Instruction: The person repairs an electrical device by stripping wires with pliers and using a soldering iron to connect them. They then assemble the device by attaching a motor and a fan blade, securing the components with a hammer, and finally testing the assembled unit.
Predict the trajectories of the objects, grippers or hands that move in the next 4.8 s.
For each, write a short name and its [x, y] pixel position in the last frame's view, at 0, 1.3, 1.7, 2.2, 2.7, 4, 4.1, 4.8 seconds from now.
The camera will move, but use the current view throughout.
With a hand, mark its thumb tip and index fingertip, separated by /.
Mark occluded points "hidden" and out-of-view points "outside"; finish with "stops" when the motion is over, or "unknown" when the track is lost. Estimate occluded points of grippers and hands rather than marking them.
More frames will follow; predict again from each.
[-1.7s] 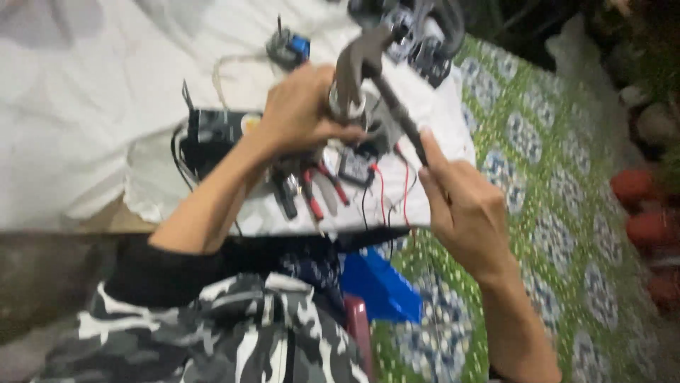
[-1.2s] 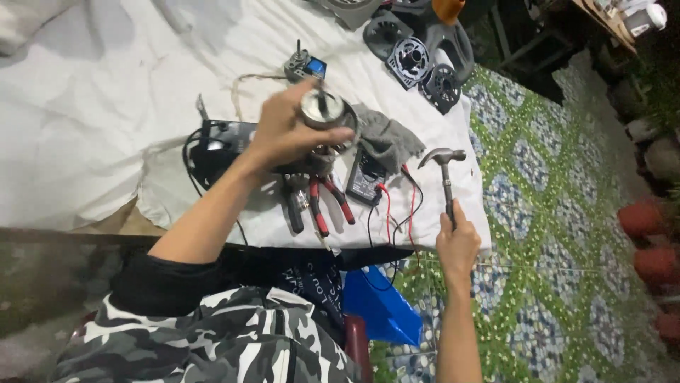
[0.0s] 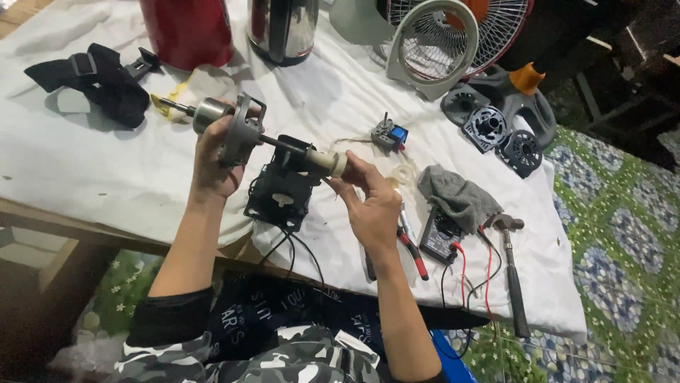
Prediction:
metal motor rotor with shaft and housing: [234, 128] [387, 266] [400, 251] [382, 230] [381, 236] [412, 258] [417, 263] [345, 288]
black fan wall-mount base with cream neck and cord: [287, 183] [307, 196] [307, 196] [296, 193] [300, 196] [311, 231] [313, 228] [330, 199]
left hand: [228, 111]/[239, 110] [400, 305]/[382, 228] [329, 180]/[305, 116] [274, 177]/[277, 141] [276, 183]/[284, 148] [307, 214]/[291, 163] [311, 207]/[302, 157] [319, 190]/[308, 117]
right hand: [331, 180]/[348, 153] [412, 278]/[383, 249] [430, 265]/[406, 239] [373, 256]/[391, 214] [363, 273]/[397, 227] [423, 291]/[433, 243] [426, 296]/[443, 251] [362, 308]/[356, 258]

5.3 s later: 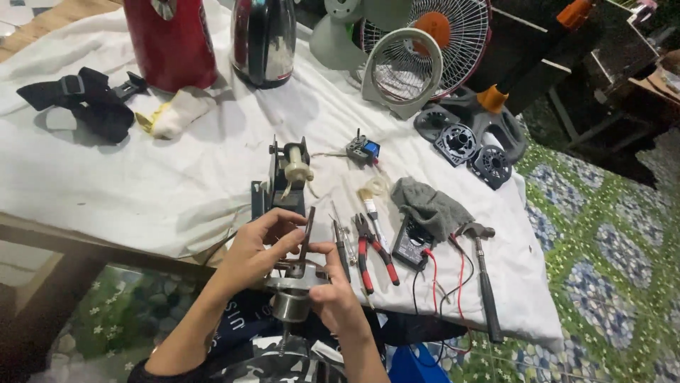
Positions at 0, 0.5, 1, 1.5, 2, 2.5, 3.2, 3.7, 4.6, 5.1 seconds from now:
metal motor rotor with shaft and housing: [294, 287] [290, 269] [297, 257] [308, 251] [303, 242] [280, 314] [283, 312] [283, 313] [297, 222] [298, 222]
black fan wall-mount base with cream neck and cord: [282, 183] [282, 183] [276, 190] [270, 189] [268, 193] [262, 208] [273, 200] [285, 201] [285, 119] [312, 127]
left hand: [301, 234]/[305, 226] [282, 219]/[289, 207] [277, 207]/[282, 189] [277, 140]/[283, 133] [280, 152]/[285, 148] [280, 195]/[285, 195] [275, 225]/[284, 168] [292, 223]/[285, 177] [302, 145]/[300, 141] [318, 143]/[327, 144]
right hand: [310, 291]/[310, 252] [302, 273]/[295, 233] [327, 242]/[296, 219] [345, 230]/[306, 213] [325, 219]/[315, 192] [266, 325]/[320, 256] [286, 318]/[294, 261] [285, 319]/[288, 263] [277, 241]/[307, 206] [353, 204]/[379, 145]

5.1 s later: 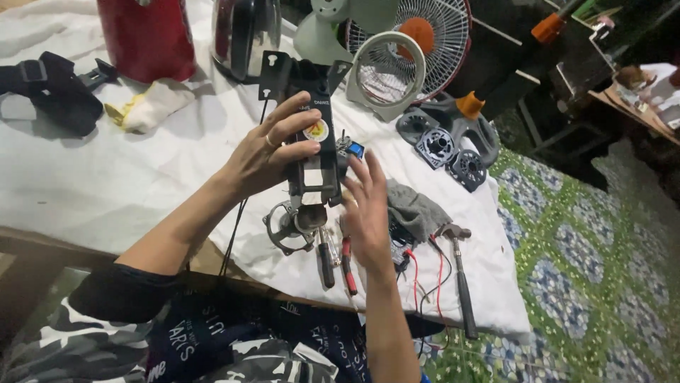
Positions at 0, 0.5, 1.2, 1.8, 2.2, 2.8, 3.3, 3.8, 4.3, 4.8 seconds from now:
claw hammer: [461, 279] [461, 279] [461, 279] [470, 268] [489, 257] [418, 243] [469, 253] [388, 232] [458, 212] [368, 220]
metal motor rotor with shaft and housing: [291, 227] [298, 225] [306, 223] [305, 222] [303, 221] [300, 223] [300, 222] [297, 216] stops
black fan wall-mount base with cream neck and cord: [311, 133] [321, 132] [311, 121] [323, 128] [323, 127] [331, 129] [328, 130] [311, 115] [298, 111] [300, 110]
left hand: [311, 147]/[323, 149] [275, 120]/[296, 84] [314, 102]/[281, 63] [325, 100]/[274, 65] [327, 100]/[277, 69] [339, 104]/[278, 72] [333, 102]/[275, 66] [310, 91]/[256, 69] [293, 86]/[249, 66] [294, 85]/[237, 73]
right hand: [350, 210]/[373, 151] [344, 167]/[343, 137] [401, 199]/[422, 166] [468, 284]/[480, 287] [463, 298]/[459, 286] [428, 279]/[423, 291] [446, 303]/[438, 298] [396, 275]/[393, 278] [445, 259]/[437, 262] [385, 258]/[398, 270]

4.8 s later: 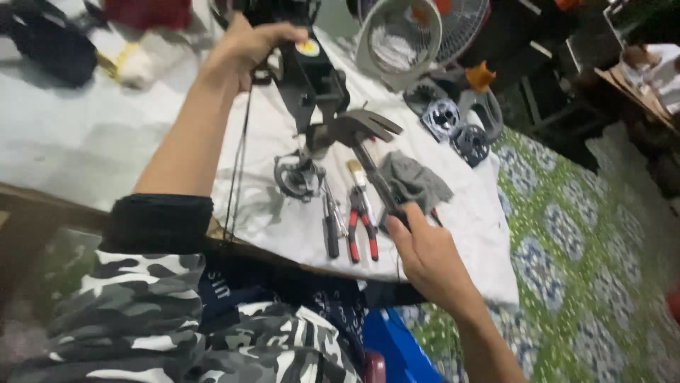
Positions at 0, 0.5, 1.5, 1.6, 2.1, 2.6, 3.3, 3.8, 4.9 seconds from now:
claw hammer: [377, 183] [412, 168] [461, 217] [467, 230] [455, 239] stops
metal motor rotor with shaft and housing: [299, 176] [296, 172] [292, 174] [290, 173] [274, 168] [263, 170] [305, 137] [312, 139] [312, 139]
black fan wall-mount base with cream neck and cord: [308, 64] [301, 62] [289, 66] [276, 63] [195, 67] [133, 67] [141, 75] [169, 88] [155, 101]
left hand: [304, 34]/[241, 17] [299, 32]/[259, 24] [283, 34]/[269, 36] [268, 29]/[240, 24] [173, 32]/[191, 47] [103, 38]/[132, 52] [88, 48]/[124, 62] [115, 61]/[166, 86] [163, 118]/[126, 60]
right hand: [391, 221]/[402, 234] [421, 219]/[409, 231] [455, 244]/[456, 249] [462, 252]/[470, 257] [450, 245]/[461, 246] [245, 201]/[283, 135] [290, 140]/[309, 121] [212, 119]/[234, 73] [216, 155]/[211, 147]

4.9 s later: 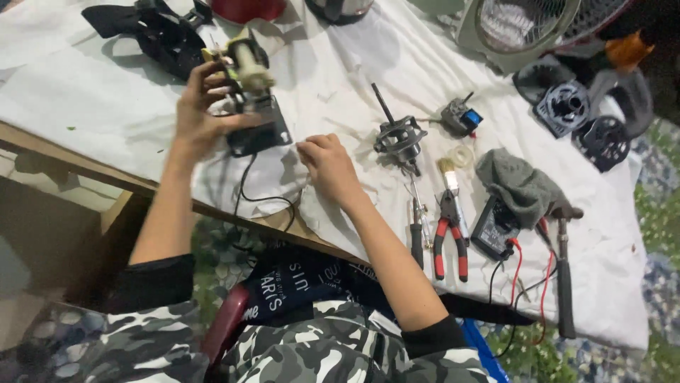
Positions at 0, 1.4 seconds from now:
black fan wall-mount base with cream neck and cord: [250, 104] [219, 100]
left hand: [257, 121]/[227, 64] [218, 119]/[193, 63]
right hand: [302, 155]/[297, 146] [331, 156]/[328, 151]

